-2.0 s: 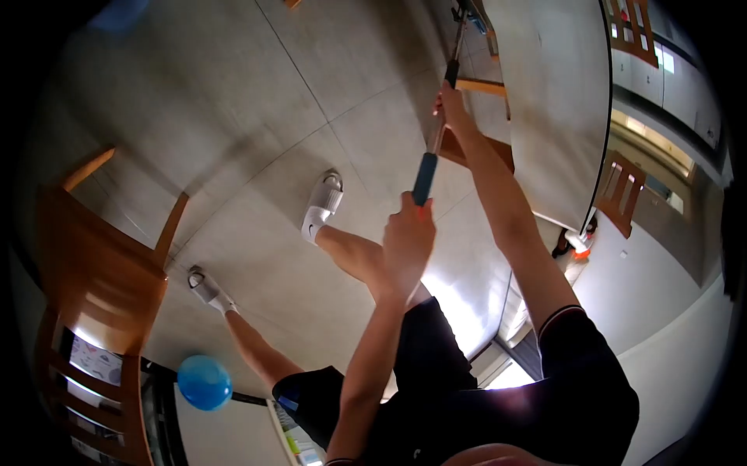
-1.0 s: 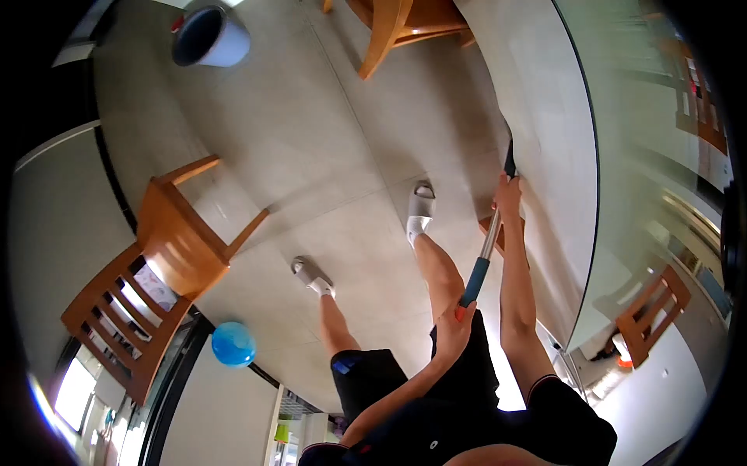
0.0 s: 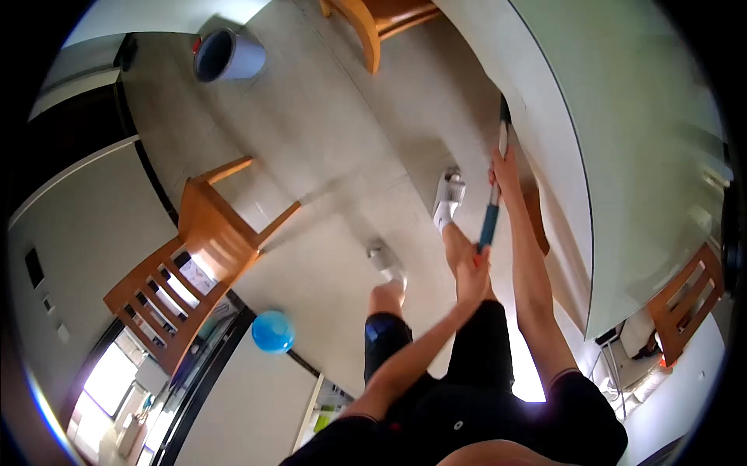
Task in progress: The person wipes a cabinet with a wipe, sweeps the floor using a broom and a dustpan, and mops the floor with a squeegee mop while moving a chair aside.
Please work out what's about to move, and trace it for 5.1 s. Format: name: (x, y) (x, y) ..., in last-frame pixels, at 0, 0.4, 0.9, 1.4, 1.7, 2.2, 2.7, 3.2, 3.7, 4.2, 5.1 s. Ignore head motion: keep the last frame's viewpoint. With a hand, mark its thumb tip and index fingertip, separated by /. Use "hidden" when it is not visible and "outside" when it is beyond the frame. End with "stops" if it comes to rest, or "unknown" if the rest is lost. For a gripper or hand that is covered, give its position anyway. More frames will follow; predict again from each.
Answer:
squeegee mop with teal and orange handle: (504, 114) (483, 176) (413, 320) (369, 409) (333, 430) (297, 387) (303, 383) (324, 396) (348, 411) (369, 394) (406, 395)
wooden slat-back chair: (208, 256) (208, 256) (208, 256) (208, 256) (208, 256) (208, 261) (215, 264) (197, 242) (250, 177) (360, 134) (367, 121)
left hand: (488, 250)/(485, 254) (451, 311)/(450, 308) (361, 406)/(360, 402) (345, 454)/(345, 449) (310, 464)/(307, 462) (186, 293)/(186, 286) (197, 288)/(195, 284) (188, 275)/(188, 261) (242, 228)/(238, 208) (370, 174)/(361, 156) (384, 150)/(372, 134)
right hand: (494, 147)/(498, 147) (466, 209)/(471, 216) (396, 321)/(403, 322) (366, 391)/(365, 393) (337, 411)/(335, 412) (301, 405)/(293, 398) (298, 408)/(295, 404) (306, 413)/(307, 413) (322, 435)/(320, 436) (340, 418)/(335, 421) (378, 430)/(376, 428)

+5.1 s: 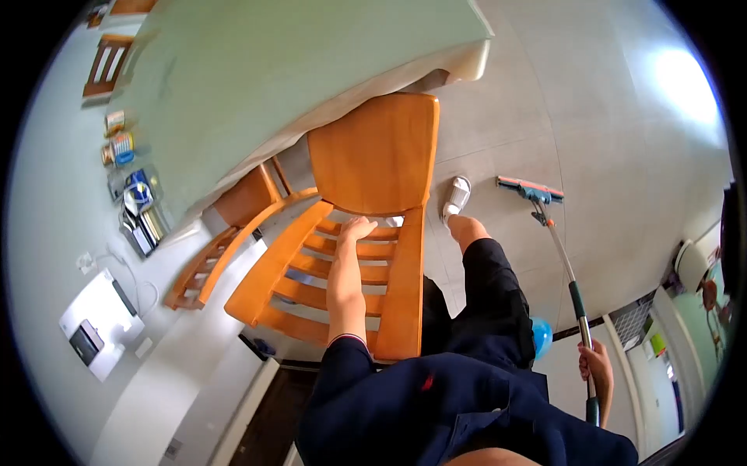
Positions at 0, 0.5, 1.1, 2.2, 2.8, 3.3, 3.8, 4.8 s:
squeegee mop with teal and orange handle: (577, 298) (536, 310) (454, 249) (454, 323) (549, 279) (663, 262) (597, 259) (643, 124)
wooden slat-back chair: (364, 217) (362, 217) (352, 209) (324, 176) stops
left hand: (376, 223)/(366, 225) (377, 220)/(373, 221) (361, 209)/(359, 207) (292, 132)/(306, 139) (527, 395)/(543, 366) (685, 380)/(676, 362) (577, 363)/(578, 343) (651, 227)/(644, 228)
right hand: (582, 347)/(581, 347) (534, 354)/(533, 355) (447, 348)/(443, 347) (429, 348)/(429, 352) (541, 317)/(535, 323) (646, 263)/(644, 278) (562, 262)/(559, 267) (632, 186)/(626, 188)

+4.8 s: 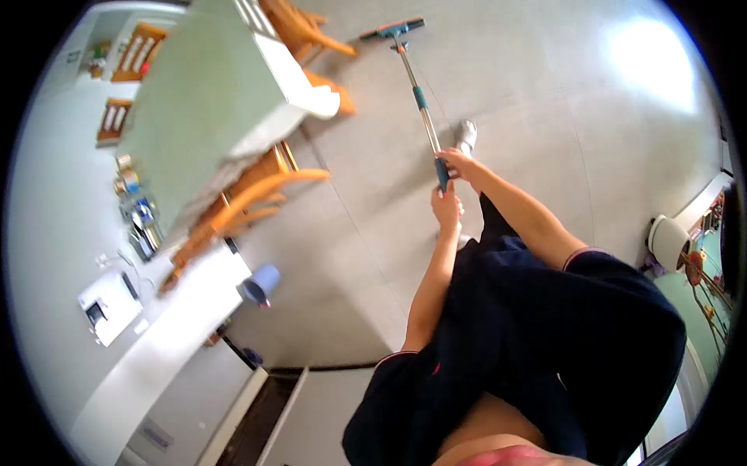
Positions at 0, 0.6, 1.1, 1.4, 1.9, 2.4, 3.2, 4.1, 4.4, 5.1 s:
squeegee mop with teal and orange handle: (419, 98) outside outside outside hidden hidden hidden hidden hidden outside
left hand: (451, 182)/(450, 186) (484, 48)/(488, 55) outside outside unknown
right hand: (435, 154)/(437, 159) (483, 38)/(481, 59) outside outside unknown

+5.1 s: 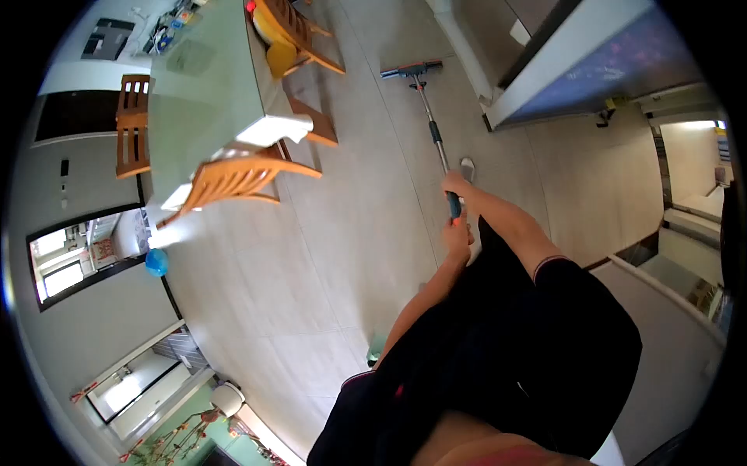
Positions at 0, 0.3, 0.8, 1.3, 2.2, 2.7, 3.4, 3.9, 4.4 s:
squeegee mop with teal and orange handle: (434, 132) (438, 53) (418, 20) outside outside outside (387, 68) outside (392, 144)
left hand: (465, 210)/(463, 218) (490, 106)/(488, 115) (468, 65)/(463, 70) outside outside outside (409, 96)/(407, 113) outside (412, 232)/(411, 243)
right hand: (443, 192)/(449, 195) (458, 104)/(460, 107) (432, 62)/(435, 66) outside (356, 3)/(364, 6) outside (402, 120)/(414, 119) (368, 7)/(374, 12) (405, 218)/(409, 222)

